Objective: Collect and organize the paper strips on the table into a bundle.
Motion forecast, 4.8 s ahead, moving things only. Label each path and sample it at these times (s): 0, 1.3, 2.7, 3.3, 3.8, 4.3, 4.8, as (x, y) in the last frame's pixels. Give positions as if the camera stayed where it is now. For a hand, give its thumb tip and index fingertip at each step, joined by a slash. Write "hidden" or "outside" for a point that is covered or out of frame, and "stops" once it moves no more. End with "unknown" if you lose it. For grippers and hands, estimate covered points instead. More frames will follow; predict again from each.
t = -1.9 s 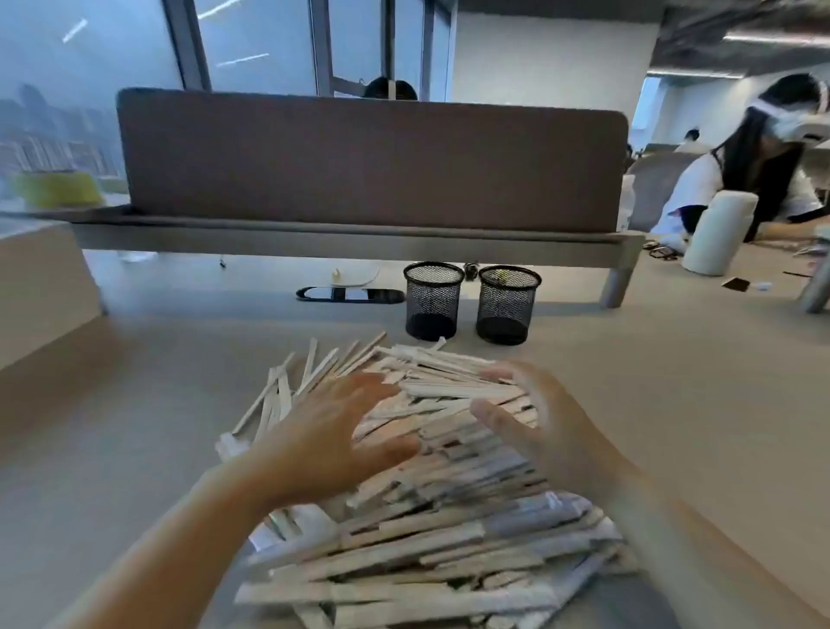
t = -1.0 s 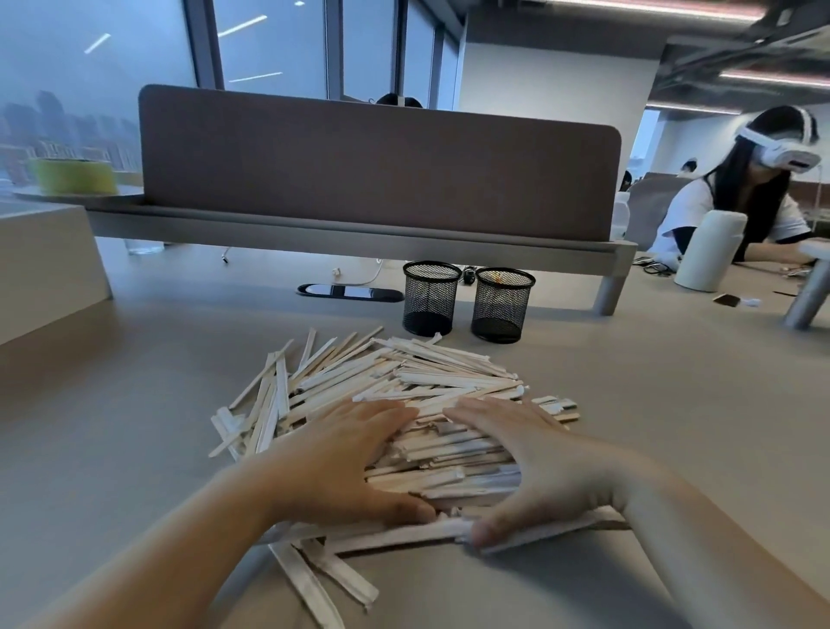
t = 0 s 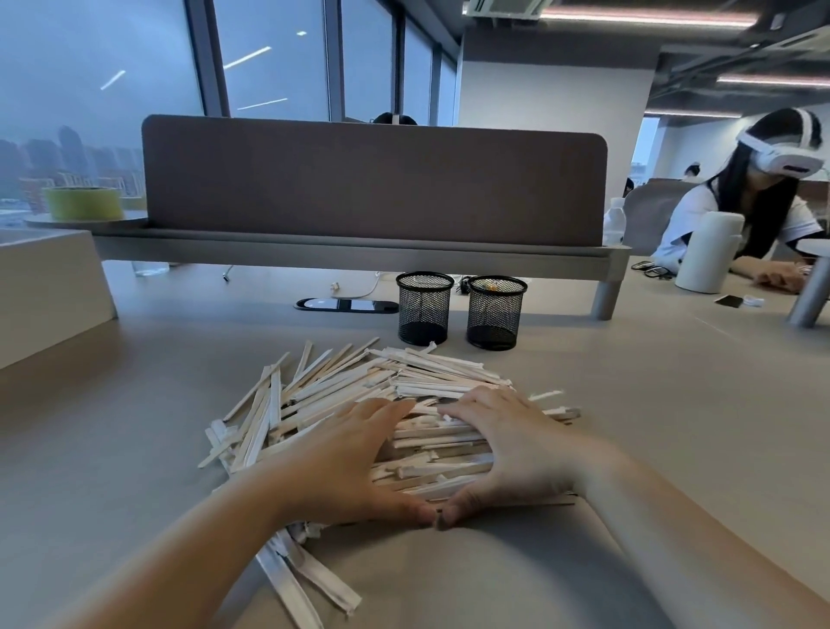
bundle of white paper strips: (438, 457) (420, 457) (400, 438) (409, 427) (403, 408) (419, 372) (430, 315)
left hand: (438, 516)/(427, 393) (432, 494)/(425, 432) (400, 446)/(361, 421) (407, 435)/(382, 388) (384, 409)/(367, 366) (338, 364)/(327, 345) (402, 308)/(379, 340)
right hand: (441, 515)/(430, 401) (431, 496)/(413, 458) (414, 472)/(420, 433) (427, 460)/(438, 429) (433, 439)/(448, 410) (451, 407)/(462, 378) (420, 347)/(426, 323)

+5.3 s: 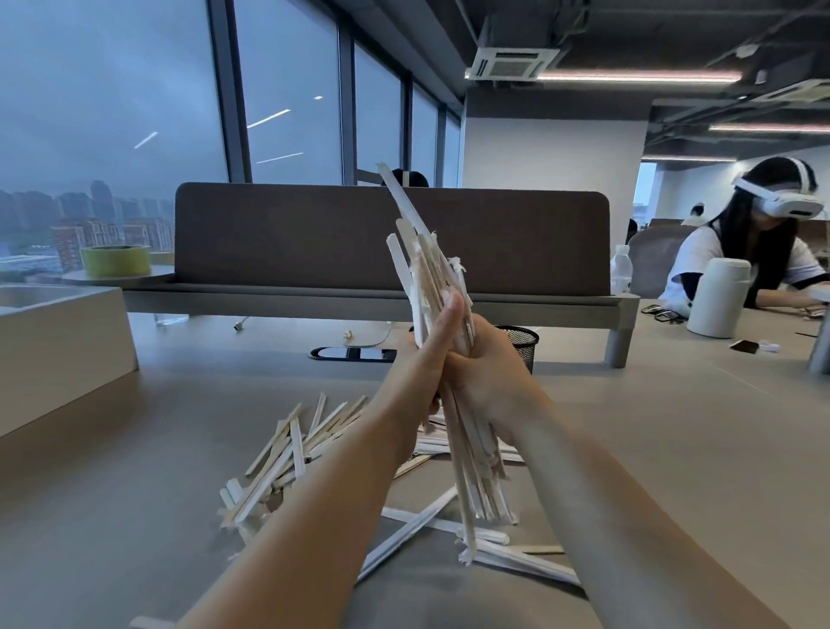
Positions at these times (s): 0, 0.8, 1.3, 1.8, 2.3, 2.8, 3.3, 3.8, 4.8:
bundle of white paper strips: (454, 363) (450, 375) (454, 364) (453, 370) (444, 377) (442, 377) (442, 403) (440, 421) (440, 426)
left hand: (463, 300)/(479, 322) (407, 311)/(439, 327) (423, 308)/(454, 318) (432, 295)/(477, 316) (471, 295)/(456, 278) (470, 309)/(458, 296) (485, 361)/(456, 323) (495, 388)/(444, 334) (493, 402)/(433, 359)
right hand: (423, 346)/(416, 347) (426, 357)/(413, 338) (428, 354)/(425, 316) (426, 368)/(422, 341) (400, 372)/(410, 327) (399, 383)/(440, 350) (404, 404)/(434, 354) (410, 413)/(421, 380) (394, 429)/(429, 384)

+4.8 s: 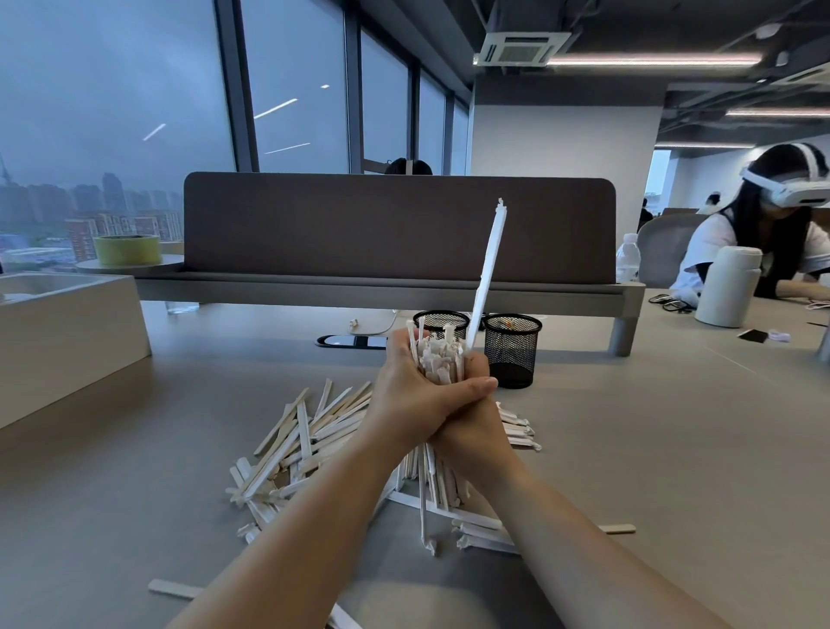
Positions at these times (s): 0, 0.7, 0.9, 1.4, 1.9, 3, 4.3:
bundle of white paper strips: (441, 409) (447, 409) (444, 409) (447, 400) (442, 404) (439, 405) (448, 392)
left hand: (492, 386)/(435, 344) (494, 372)/(458, 349) (490, 371)/(456, 348) (496, 356)/(459, 338) (485, 304)/(486, 296) (488, 329)/(474, 331) (484, 395)/(456, 337)
right hand: (396, 411)/(430, 368) (412, 396)/(436, 361) (409, 401)/(430, 366) (409, 377)/(431, 350) (402, 410)/(430, 369) (404, 415)/(425, 360) (419, 381)/(438, 344)

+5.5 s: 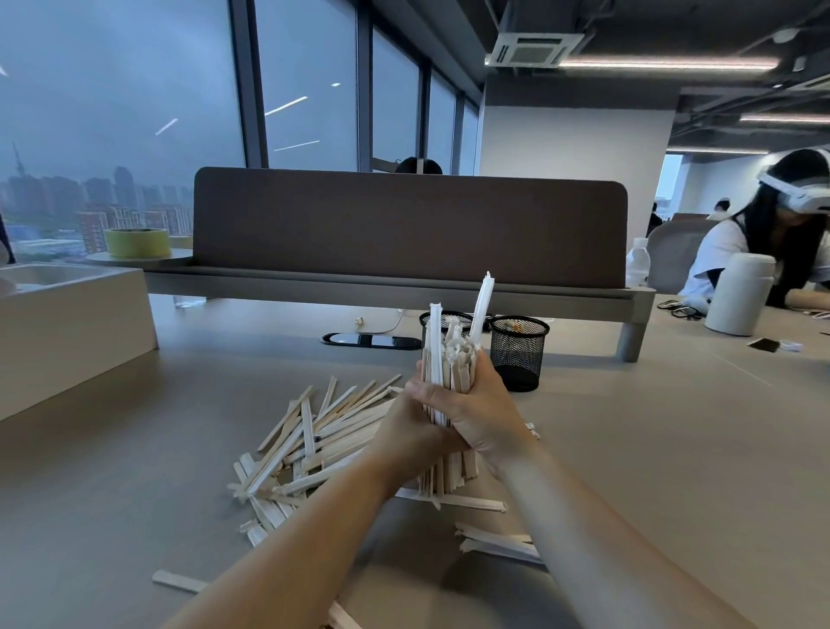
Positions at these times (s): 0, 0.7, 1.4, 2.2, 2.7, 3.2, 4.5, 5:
bundle of white paper strips: (447, 402) (442, 405) (437, 408) (434, 409) (434, 412) (441, 408) (433, 404) (399, 392)
left hand: (478, 429)/(473, 378) (482, 387)/(471, 360) (477, 405)/(446, 359) (484, 399)/(444, 360) (477, 376)/(466, 356) (478, 377)/(481, 359) (471, 391)/(446, 361) (429, 376)/(397, 344)
right hand: (408, 392)/(428, 355) (407, 362)/(428, 338) (431, 312)/(468, 256) (444, 333)/(438, 326) (419, 343)/(408, 317) (407, 339)/(433, 293) (424, 365)/(437, 329) (411, 420)/(422, 406)

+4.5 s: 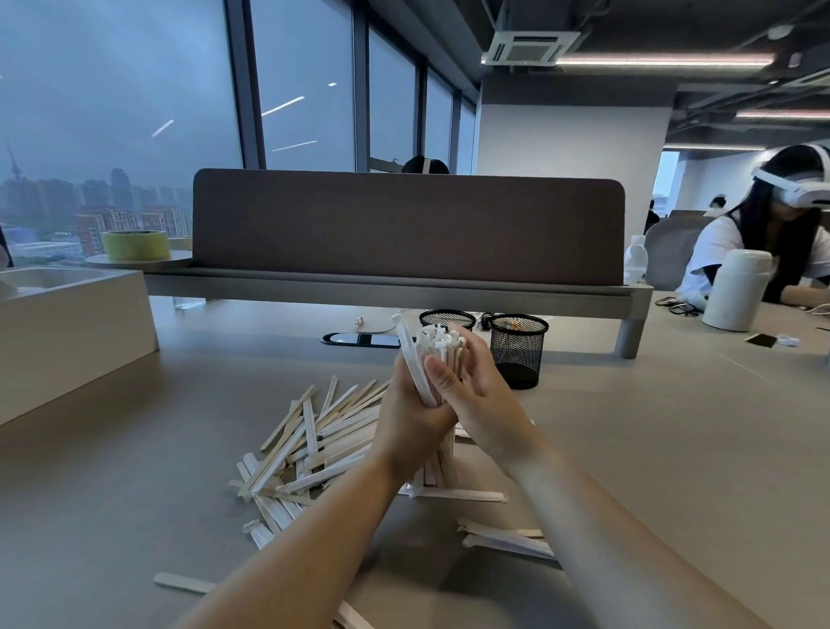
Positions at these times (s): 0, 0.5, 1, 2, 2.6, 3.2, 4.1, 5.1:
bundle of white paper strips: (434, 402) (401, 390) (385, 395) (395, 393) (388, 393) (399, 395) (417, 388) (451, 400)
left hand: (472, 389)/(447, 359) (429, 374)/(398, 343) (400, 367)/(375, 354) (426, 360)/(393, 343) (405, 362)/(374, 347) (422, 370)/(393, 349) (442, 367)/(416, 349) (487, 405)/(447, 366)
right hand: (425, 364)/(438, 327) (412, 419)/(423, 405) (429, 420)/(433, 418) (446, 393)/(442, 397) (441, 412)/(443, 399) (430, 422)/(430, 404) (470, 360)/(398, 390) (412, 369)/(433, 339)

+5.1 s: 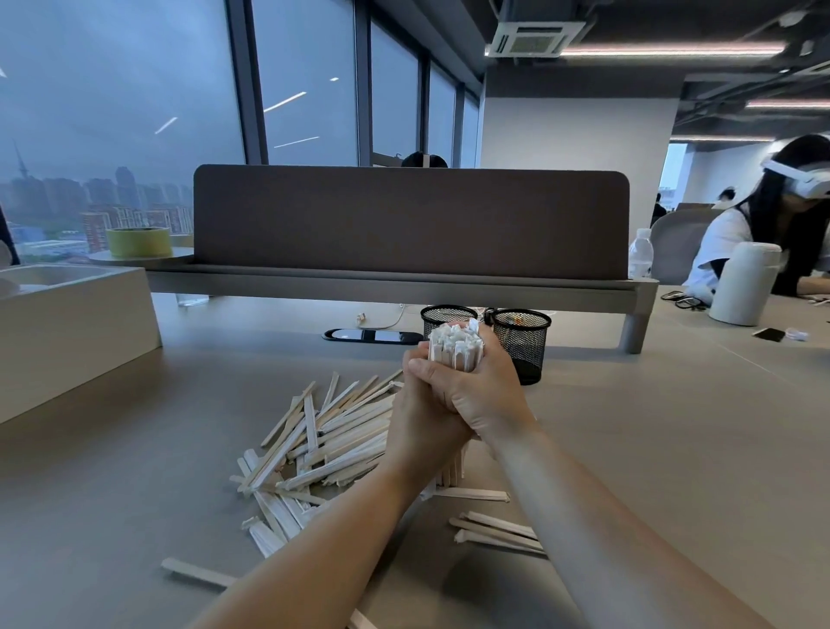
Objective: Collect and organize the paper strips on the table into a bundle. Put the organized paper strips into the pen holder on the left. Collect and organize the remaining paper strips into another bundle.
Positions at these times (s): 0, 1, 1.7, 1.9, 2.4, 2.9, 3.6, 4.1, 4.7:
bundle of white paper strips: (451, 396) (500, 363) (516, 310) (507, 299) (483, 295) (460, 300) (452, 316) stops
black mesh pen holder: (447, 324) (447, 324) (455, 339) (463, 343) (458, 337) (449, 334) (453, 343) stops
loose pile of white paper strips: (361, 425) (361, 425) (361, 425) (361, 425) (361, 425) (361, 425) (361, 425) (361, 425) (419, 420)
left hand: (488, 401)/(447, 362) (479, 395)/(483, 336) (449, 347)/(447, 341) (452, 356)/(449, 348) (455, 343)/(451, 330) (448, 321)/(443, 306) (450, 331)/(442, 322) (436, 395)/(390, 348) (416, 465)/(391, 381)
right hand: (411, 365)/(433, 335) (474, 335)/(471, 327) (512, 276)/(523, 278) (513, 266)/(524, 271) (463, 275)/(479, 264) (437, 287)/(464, 288) (464, 319)/(476, 323) (431, 419)/(451, 369) (453, 435)/(463, 412)

